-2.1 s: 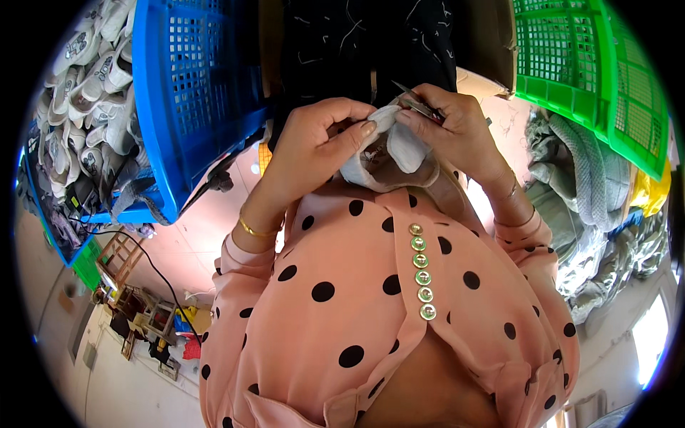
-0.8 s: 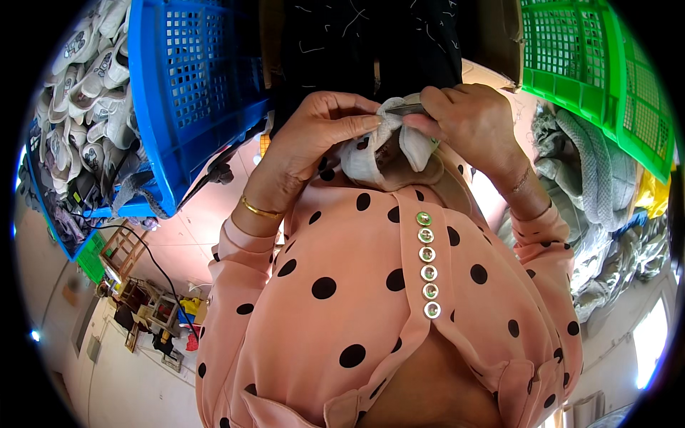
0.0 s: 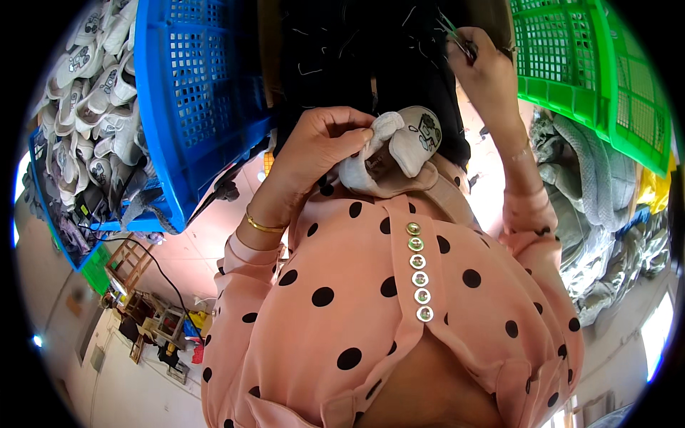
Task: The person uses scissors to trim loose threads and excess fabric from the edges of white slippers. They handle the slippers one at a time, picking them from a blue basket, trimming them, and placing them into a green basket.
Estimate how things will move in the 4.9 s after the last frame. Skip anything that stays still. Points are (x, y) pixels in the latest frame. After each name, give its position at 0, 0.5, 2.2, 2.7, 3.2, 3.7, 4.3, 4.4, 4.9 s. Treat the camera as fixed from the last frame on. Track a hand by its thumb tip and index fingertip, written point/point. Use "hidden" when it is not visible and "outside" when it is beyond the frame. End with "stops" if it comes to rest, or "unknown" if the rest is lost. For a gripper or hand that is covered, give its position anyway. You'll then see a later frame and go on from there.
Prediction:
small metal scissors: (458, 39) (408, 106) (416, 118) (402, 117) (411, 92) (430, 46) (421, 36) (427, 30) (432, 51)
white slipper with tractor print: (394, 152) (386, 153) (386, 159) (386, 159) (389, 158) (394, 132) (396, 85) (400, 75) (394, 88)
left hand: (371, 135)/(380, 127) (362, 130)/(373, 123) (360, 126)/(370, 118) (365, 126)/(373, 119) (365, 127)/(375, 120) (364, 104)/(372, 100) (381, 72)/(374, 51) (391, 81)/(385, 59) (380, 71)/(381, 66)
right hand: (430, 54)/(441, 46) (393, 123)/(394, 113) (402, 138)/(432, 123) (396, 135)/(429, 124) (393, 117)/(413, 103) (425, 64)/(426, 58) (401, 51)/(409, 55) (405, 45)/(411, 52) (412, 58)/(416, 62)

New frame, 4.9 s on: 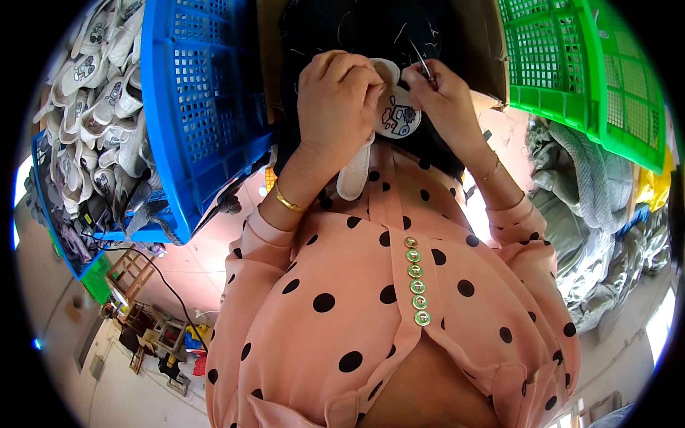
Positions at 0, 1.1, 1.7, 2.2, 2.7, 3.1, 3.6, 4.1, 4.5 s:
small metal scissors: (425, 67) (404, 85) (393, 87) (437, 107) (442, 123) (424, 131) (428, 130) (423, 131) (419, 131)
white slipper with tractor print: (390, 105) (391, 106) (362, 107) (373, 113) (393, 118) stops
left hand: (376, 89)/(377, 85) (371, 88)/(374, 81) (343, 112)/(330, 98) (378, 156)/(389, 139) (390, 167)/(407, 152) (396, 171)/(410, 157) stops
right hand: (406, 76)/(410, 79) (411, 95)/(439, 90) (383, 99)/(392, 79) (415, 115)/(414, 114) (430, 133)/(455, 121) (429, 141)/(455, 138) (432, 138)/(456, 139) (431, 140)/(452, 141) (424, 143)/(449, 137)

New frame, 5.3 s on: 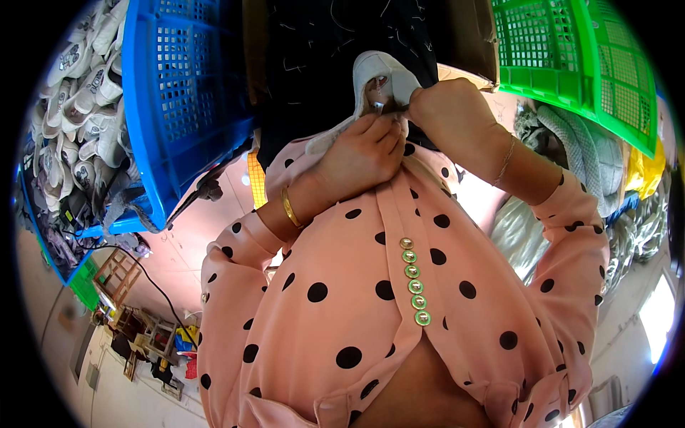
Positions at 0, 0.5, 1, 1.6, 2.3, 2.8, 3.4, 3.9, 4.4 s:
small metal scissors: (397, 108) (405, 62) (494, 20) (477, 22) (412, 56) (416, 56) (427, 57) (410, 63) (406, 64)
white slipper with tractor print: (382, 88) (367, 71) outside (420, 8) (396, 99) (379, 106) (378, 104) (381, 105) (385, 106)
left hand: (385, 147)/(399, 132) (377, 115)/(387, 97) (432, 63)/(441, 38) (414, 55)/(419, 10) (390, 117)/(376, 105) (383, 85)/(374, 69) (389, 71)/(383, 63) (384, 74)/(384, 68) (389, 70)/(389, 68)
right hand: (426, 117)/(433, 117) (394, 72)/(403, 62) (465, 13)/(469, 14) (448, 25)/(452, 32) (418, 69)/(422, 59) (415, 68)/(421, 64) (430, 69)/(461, 57) (445, 66)/(446, 66) (445, 72)/(442, 74)

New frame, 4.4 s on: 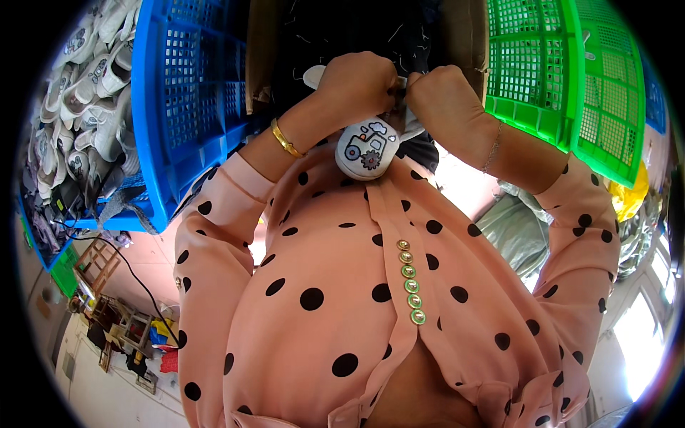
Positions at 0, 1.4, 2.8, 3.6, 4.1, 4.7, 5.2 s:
small metal scissors: (399, 92) (430, 86) (481, 60) outside (470, 8) (484, 15) outside
white slipper with tractor print: (376, 131) (390, 92) (404, 1) outside outside outside outside
left hand: (383, 98)/(384, 95) (370, 117)/(383, 91) (427, 63)/(418, 20) outside outside outside unknown
right hand: (435, 103)/(432, 104) (421, 96)/(425, 95) (447, 55)/(461, 16) outside outside outside outside

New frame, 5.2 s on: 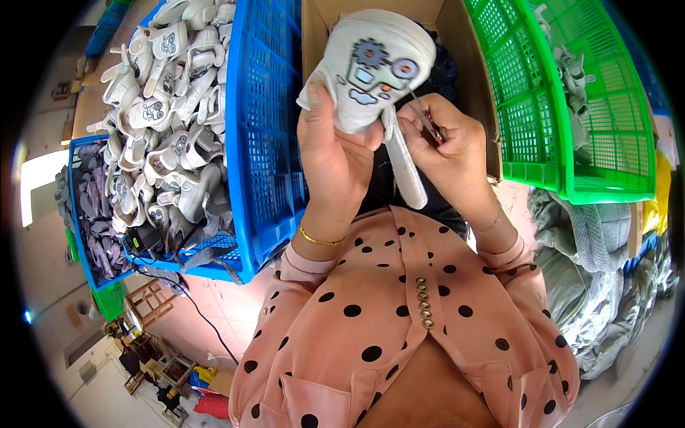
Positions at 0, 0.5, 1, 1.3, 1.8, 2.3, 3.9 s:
small metal scissors: (427, 120) (420, 113) (416, 109) (410, 107) (396, 112) (387, 112) (431, 70)
white slipper with tractor print: (372, 71) (334, 55) (329, 55) (329, 59) (307, 61) (310, 59) (284, 90)
left hand: (302, 88)/(336, 64) (272, 86)/(291, 44) (267, 91)/(285, 48) (268, 96)/(285, 50) (268, 87)/(281, 54) (270, 85)/(288, 50) (260, 105)/(290, 72)
right hand: (398, 123)/(407, 116) (404, 134)/(441, 114) (394, 130)/(431, 115) (392, 125)/(423, 113) (380, 132)/(411, 120) (374, 130)/(408, 129) (405, 69)/(400, 65)

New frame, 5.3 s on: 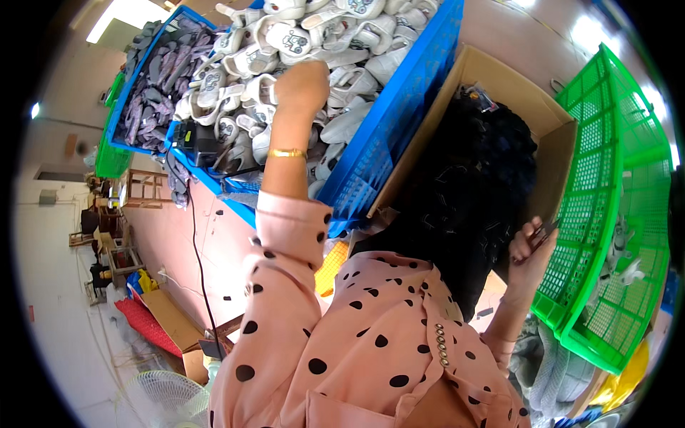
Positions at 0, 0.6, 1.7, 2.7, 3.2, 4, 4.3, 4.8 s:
small metal scissors: (544, 232) (526, 231) (478, 267) (449, 269) (444, 264) (482, 239) (490, 247) (472, 257)
white slipper with strap: hidden (305, 72) (457, 263) (430, 275) (432, 274) (440, 277) (439, 280) (436, 272)
left hand: (318, 80)/(317, 82) (312, 80)/(302, 74) (438, 277)/(453, 265) (439, 253)/(438, 254) (433, 247)/(434, 247) (459, 253)/(468, 240) (465, 249)/(465, 245) (464, 236)/(465, 241)
right hand: (558, 229)/(538, 218) (516, 231)/(505, 232) (466, 265)/(459, 280) (443, 276)/(461, 284) (442, 270)/(459, 277) (475, 240)/(462, 253) (486, 252)/(470, 255) (466, 263)/(483, 271)

